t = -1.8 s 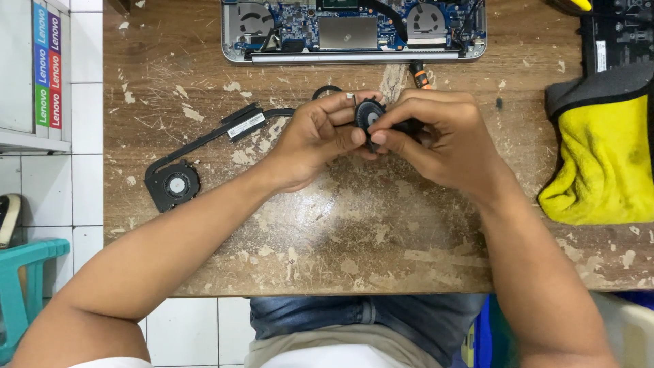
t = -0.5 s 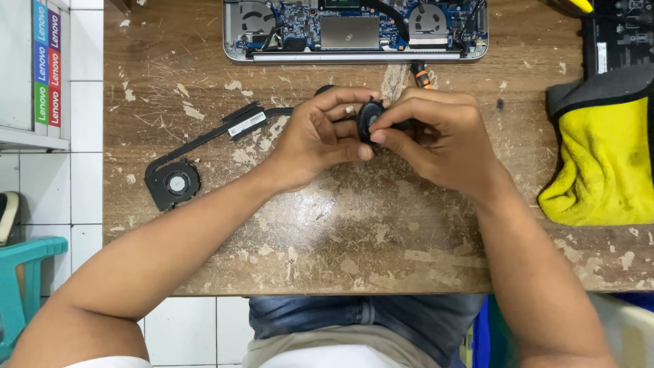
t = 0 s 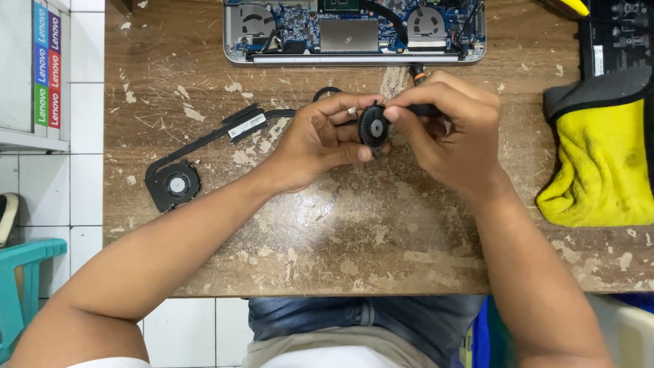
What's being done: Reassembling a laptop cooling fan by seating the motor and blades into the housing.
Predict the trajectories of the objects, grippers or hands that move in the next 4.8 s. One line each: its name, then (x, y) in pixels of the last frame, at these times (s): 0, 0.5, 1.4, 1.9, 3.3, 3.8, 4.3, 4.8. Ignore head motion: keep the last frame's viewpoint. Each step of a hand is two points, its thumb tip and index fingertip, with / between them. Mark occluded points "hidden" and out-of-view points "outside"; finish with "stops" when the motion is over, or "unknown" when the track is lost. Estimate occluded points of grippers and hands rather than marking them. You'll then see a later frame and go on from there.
small round laptop fan rotor on metal plate: (374, 127) (370, 117) (376, 135) (366, 114) (364, 113) (362, 113) (371, 130) (372, 126)
small black hand tool: (422, 109) (415, 112) (414, 109) (417, 109) (419, 111) (413, 129) (408, 127) (417, 112)
left hand: (372, 156)/(379, 105) (365, 140)/(374, 90) (372, 157)/(387, 120) (357, 130)/(370, 84) (356, 128)/(365, 87) (357, 133)/(361, 90) (374, 162)/(376, 112) (375, 152)/(369, 107)
right hand: (384, 109)/(390, 106) (385, 120)/(388, 117) (381, 113)/(385, 110) (392, 113)/(393, 113) (390, 112)/(394, 108) (380, 139)/(380, 124) (371, 142)/(383, 133) (388, 120)/(398, 118)

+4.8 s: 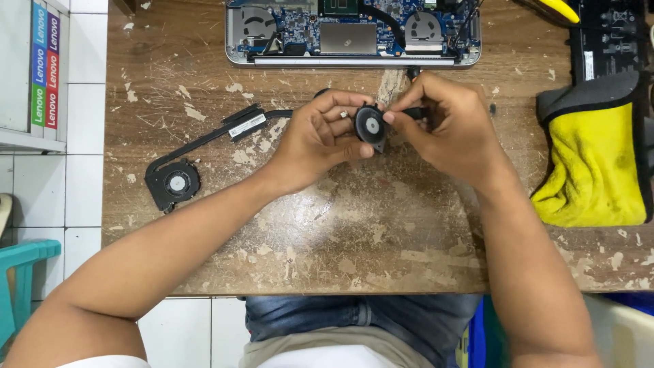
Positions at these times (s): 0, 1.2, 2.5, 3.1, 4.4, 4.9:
small round laptop fan rotor on metal plate: (371, 127) (375, 141) (376, 131) (371, 128) (369, 121) (369, 121)
small black hand tool: (415, 113) (407, 127) (414, 118) (398, 131) (402, 115) (407, 105)
left hand: (374, 152)/(368, 108) (379, 169)/(369, 135) (369, 140)/(363, 126) (369, 141)/(363, 125) (364, 130)/(355, 120) (363, 130)/(354, 117)
right hand: (386, 121)/(396, 119) (371, 139)/(386, 136) (379, 120)/(393, 122) (367, 132)/(377, 134) (383, 115)/(386, 118) (380, 106)/(393, 109)

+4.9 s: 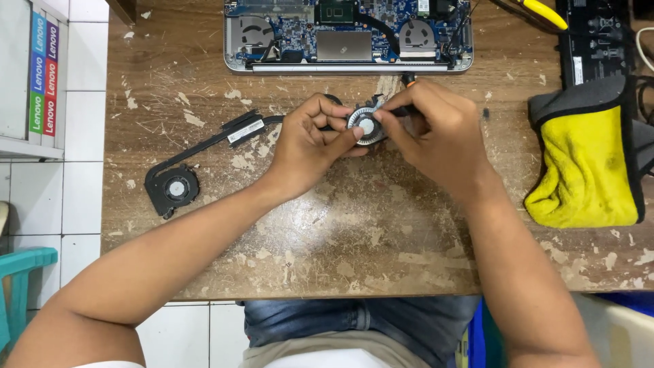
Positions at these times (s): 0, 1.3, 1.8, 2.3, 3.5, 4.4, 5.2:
small round laptop fan rotor on metal plate: (366, 126) (366, 132) (363, 141) stops
small black hand tool: (403, 110) (399, 110) (385, 129) (382, 140) (386, 132) (390, 122) (388, 147)
right hand: (376, 112)/(389, 114) (376, 114)/(378, 113) (361, 135)/(358, 129) (365, 148)/(360, 145) (365, 140)/(360, 136) (372, 124)/(363, 126) (365, 150)/(361, 155)

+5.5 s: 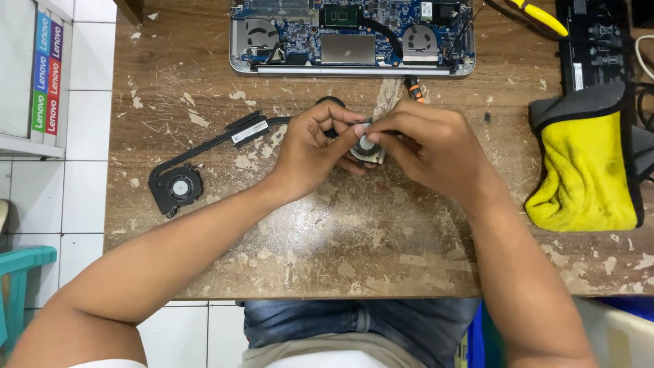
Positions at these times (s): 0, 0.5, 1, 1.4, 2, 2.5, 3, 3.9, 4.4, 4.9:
small black hand tool: (392, 134) (387, 144) (389, 142) (396, 136) (383, 152) (386, 141) (390, 129) (393, 132) (398, 128) (389, 133)
right hand: (371, 135)/(366, 139) (367, 145)/(360, 148) (371, 143)/(365, 144) (374, 141)/(368, 141) (364, 158)/(357, 157) (367, 145)/(361, 145) (376, 132)/(366, 132) (374, 136)/(366, 137) (378, 132)/(372, 133) (372, 138)/(363, 141)

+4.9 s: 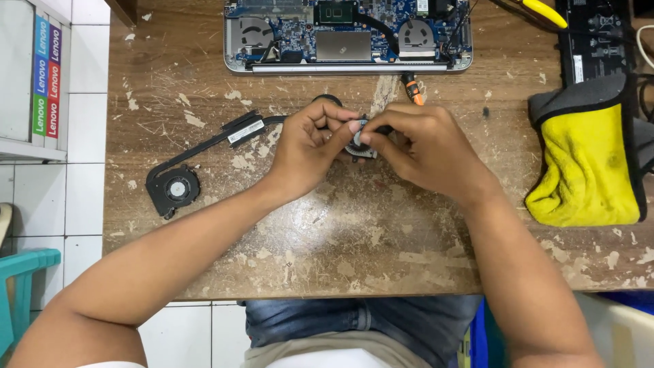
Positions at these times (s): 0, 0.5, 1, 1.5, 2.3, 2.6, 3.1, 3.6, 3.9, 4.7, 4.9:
small round laptop fan rotor on metal plate: (360, 140) (360, 137) (363, 138) (360, 140) (366, 129) (363, 130) (363, 130) (362, 131) (355, 136) (355, 131) (354, 125)
small black hand tool: (384, 130) (390, 120) (400, 112) (394, 116) (397, 106) (386, 113) (391, 111) (401, 105) (393, 118) (385, 122) (378, 132)
left hand: (356, 125)/(359, 116) (354, 123)/(357, 114) (356, 126)/(360, 116) (355, 124)/(360, 117) (354, 135)/(358, 108) (356, 140)/(356, 109) (361, 143)/(354, 113) (361, 143)/(351, 116) (362, 140)/(345, 116) (353, 130)/(351, 112) (349, 125)/(349, 107)
right hand: (368, 135)/(359, 138) (375, 122)/(369, 125) (381, 111)/(374, 113) (369, 117)/(363, 121) (377, 104)/(373, 105) (367, 118)/(360, 116) (373, 110)/(369, 112) (385, 104)/(381, 104) (367, 113)/(362, 118) (364, 121)/(359, 123) (362, 138)/(355, 137)

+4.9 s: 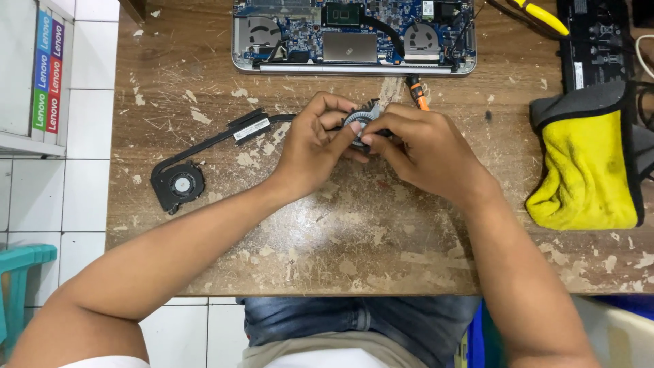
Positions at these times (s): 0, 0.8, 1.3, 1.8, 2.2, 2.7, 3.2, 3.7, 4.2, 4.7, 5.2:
small black hand tool: (384, 133) (389, 122) (387, 123) (386, 125) (386, 126) (385, 120) (390, 117) (388, 129) (390, 116) (390, 118) (403, 111)
left hand: (355, 126)/(356, 108) (358, 139)/(355, 102) (367, 147)/(357, 107) (363, 140)/(360, 104) (364, 143)/(359, 104) (368, 147)/(363, 108) (370, 147)/(368, 108) (359, 131)/(361, 91) (344, 122)/(365, 102) (342, 122)/(361, 102) (352, 128)/(368, 104)
right hand: (368, 138)/(361, 138) (371, 124)/(366, 126) (367, 123)/(361, 124) (368, 124)/(360, 125) (364, 123)/(357, 124) (367, 119)/(363, 118) (373, 115)/(370, 114) (374, 132)/(367, 131) (369, 113)/(366, 110) (373, 116)/(369, 116) (386, 106)/(382, 106)

